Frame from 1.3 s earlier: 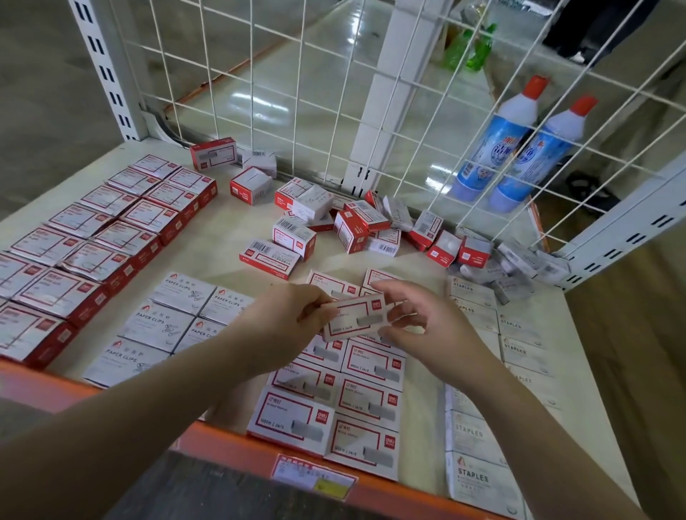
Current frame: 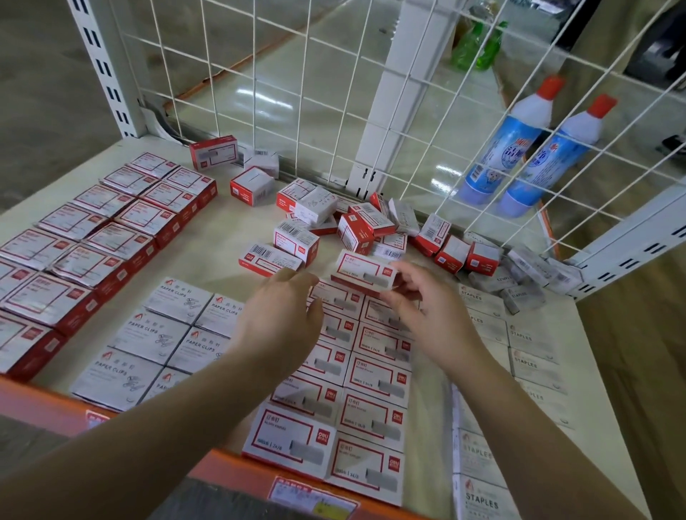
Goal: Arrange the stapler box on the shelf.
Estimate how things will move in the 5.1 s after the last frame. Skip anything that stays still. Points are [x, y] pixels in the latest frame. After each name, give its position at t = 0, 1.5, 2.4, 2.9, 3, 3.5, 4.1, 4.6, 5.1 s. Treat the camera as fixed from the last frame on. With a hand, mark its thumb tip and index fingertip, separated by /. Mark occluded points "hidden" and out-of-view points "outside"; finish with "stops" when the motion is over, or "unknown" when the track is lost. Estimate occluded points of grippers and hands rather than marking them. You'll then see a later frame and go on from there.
red and white staple box: [364, 272] [343, 270] stops
red and white paper clip box: [355, 233] [355, 233] [362, 232] [371, 289] [367, 297] [359, 310] [362, 332] [347, 306] [350, 306]
left hand: [321, 281]/[322, 256] [328, 280]/[331, 271] [341, 289]/[351, 264] [354, 288]/[353, 255] [357, 296]/[362, 278] [334, 291]/[340, 288] [361, 306]/[369, 296] [322, 273]/[329, 295] [326, 306]/[340, 289]
right hand: [380, 289]/[381, 255] [360, 279]/[361, 252] [376, 229]/[380, 230] [389, 287]/[377, 274] [385, 290]/[372, 278] [370, 322]/[362, 306] [366, 328]/[364, 312] [338, 335]/[354, 282] [355, 330]/[365, 281]

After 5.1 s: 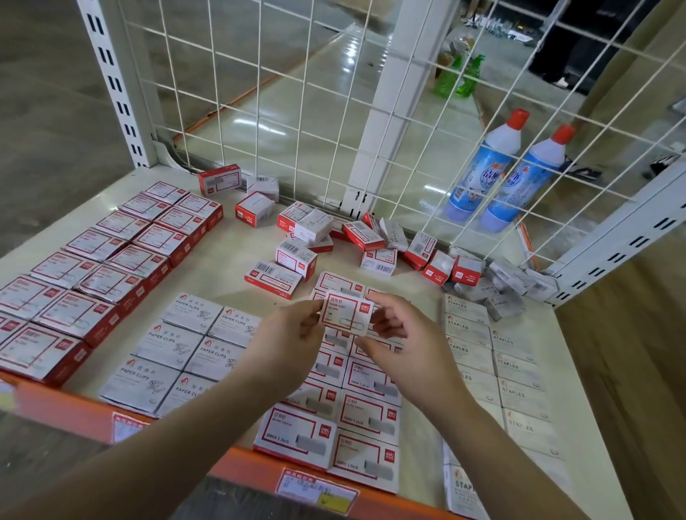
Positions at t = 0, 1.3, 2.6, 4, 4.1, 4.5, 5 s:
red and white paper clip box: [346, 313] [221, 263] [193, 175] [186, 180] stops
left hand: [326, 315]/[337, 300] [147, 256]/[167, 235] [178, 203]/[176, 176] [175, 202]/[182, 199] [174, 202]/[182, 197] [174, 204]/[181, 193] [177, 209]/[190, 198]
right hand: [352, 335]/[359, 290] [223, 277]/[242, 251] [195, 175]/[202, 173] [194, 184]/[197, 188] [192, 184]/[194, 186] [192, 185]/[196, 188] [246, 176]/[243, 155]

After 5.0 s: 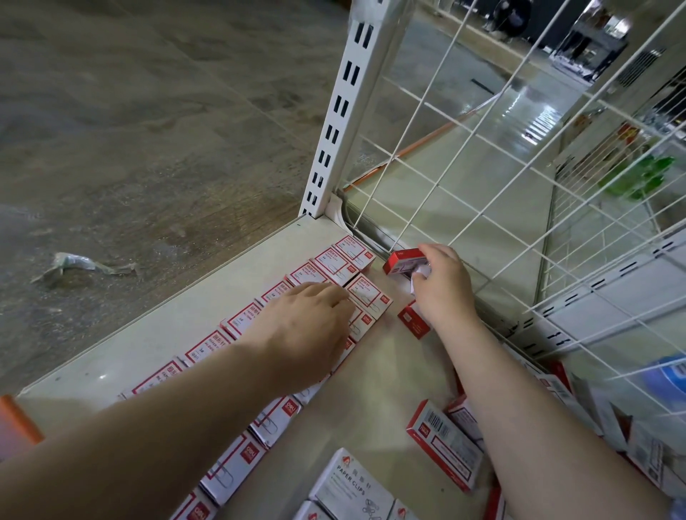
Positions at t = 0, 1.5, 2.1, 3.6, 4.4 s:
red and white staple box: [406, 261] [443, 293] outside outside outside
left hand: [361, 312]/[368, 290] [398, 350]/[405, 327] [526, 506]/[507, 489] outside/[542, 507] outside/[547, 509]
right hand: [423, 266]/[424, 238] [445, 270]/[447, 263] [612, 445]/[613, 424] outside outside

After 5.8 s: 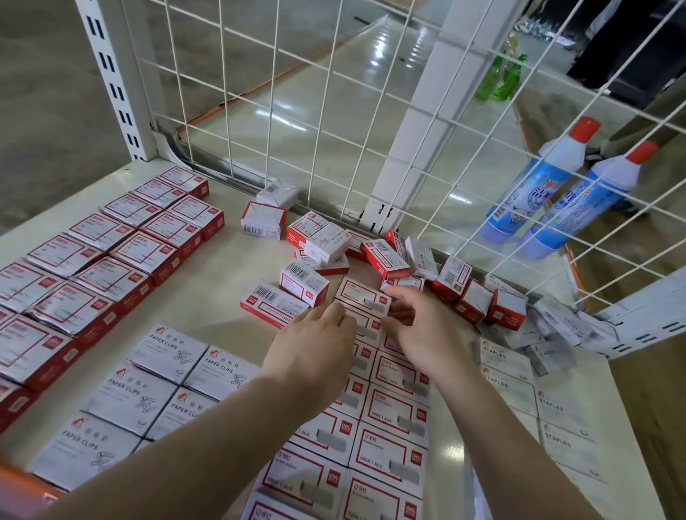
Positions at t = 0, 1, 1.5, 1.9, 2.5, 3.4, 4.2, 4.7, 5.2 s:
red and white paper clip box: [405, 284] [405, 284] [405, 284] [401, 290] [418, 302] [407, 337] [381, 360] [393, 332] [382, 338]
left hand: [362, 333]/[369, 306] [370, 337]/[371, 288] [370, 336]/[377, 290] [380, 340]/[392, 303] [384, 345]/[391, 303] [387, 327]/[378, 360] [374, 356]/[377, 330] [381, 359]/[380, 330] [356, 336]/[361, 305]
right hand: [381, 313]/[380, 281] [380, 310]/[378, 279] [412, 309]/[410, 291] [412, 294]/[416, 273] [425, 312]/[436, 287] [410, 363]/[425, 325] [391, 373]/[381, 337] [412, 335]/[421, 285] [386, 369]/[395, 315]

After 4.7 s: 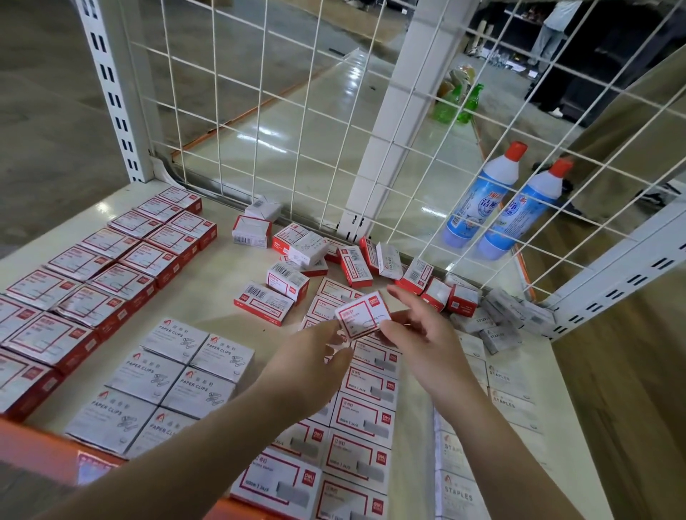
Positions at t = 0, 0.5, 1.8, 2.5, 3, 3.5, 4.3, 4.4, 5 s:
red and white paper clip box: [363, 315] [355, 321] [278, 253] [225, 200] [211, 208] [220, 214] [207, 210] stops
left hand: [354, 336]/[353, 316] [333, 319]/[337, 295] [212, 273]/[222, 246] [191, 231]/[186, 201] [192, 222]/[191, 216] [191, 221]/[191, 217] [189, 222]/[191, 220] [190, 221]/[190, 220] [189, 221]/[190, 207]
right hand: [378, 314]/[383, 275] [358, 343]/[364, 301] [284, 261]/[287, 257] [231, 200]/[235, 205] [218, 206]/[226, 218] [230, 214]/[240, 215] [214, 212]/[223, 219] [214, 211]/[222, 217] [241, 205]/[242, 198]

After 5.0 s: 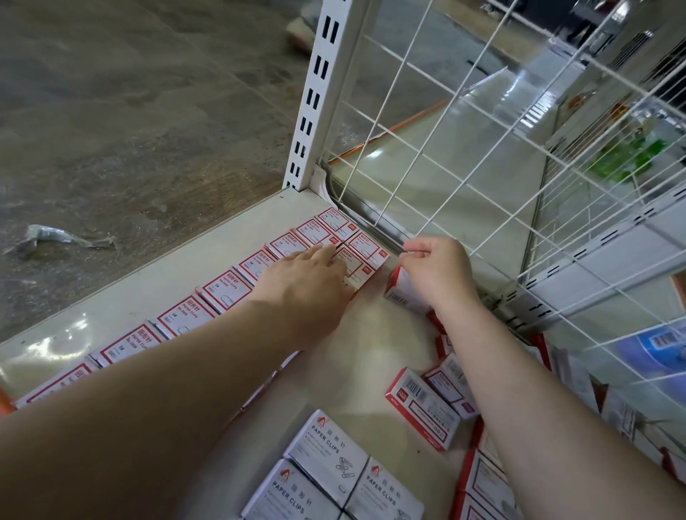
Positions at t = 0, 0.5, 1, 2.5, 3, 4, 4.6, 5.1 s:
red and white paper clip box: [404, 291] [407, 286] [419, 299] outside outside outside [460, 390] [417, 262]
left hand: [358, 270]/[355, 245] [365, 295]/[359, 284] [374, 323]/[378, 296] outside/[510, 493] outside outside [387, 363]/[384, 321] [353, 268]/[358, 219]
right hand: [407, 253]/[404, 241] [416, 302]/[416, 274] [430, 301]/[432, 278] outside outside outside [468, 419]/[480, 394] [426, 272]/[430, 253]

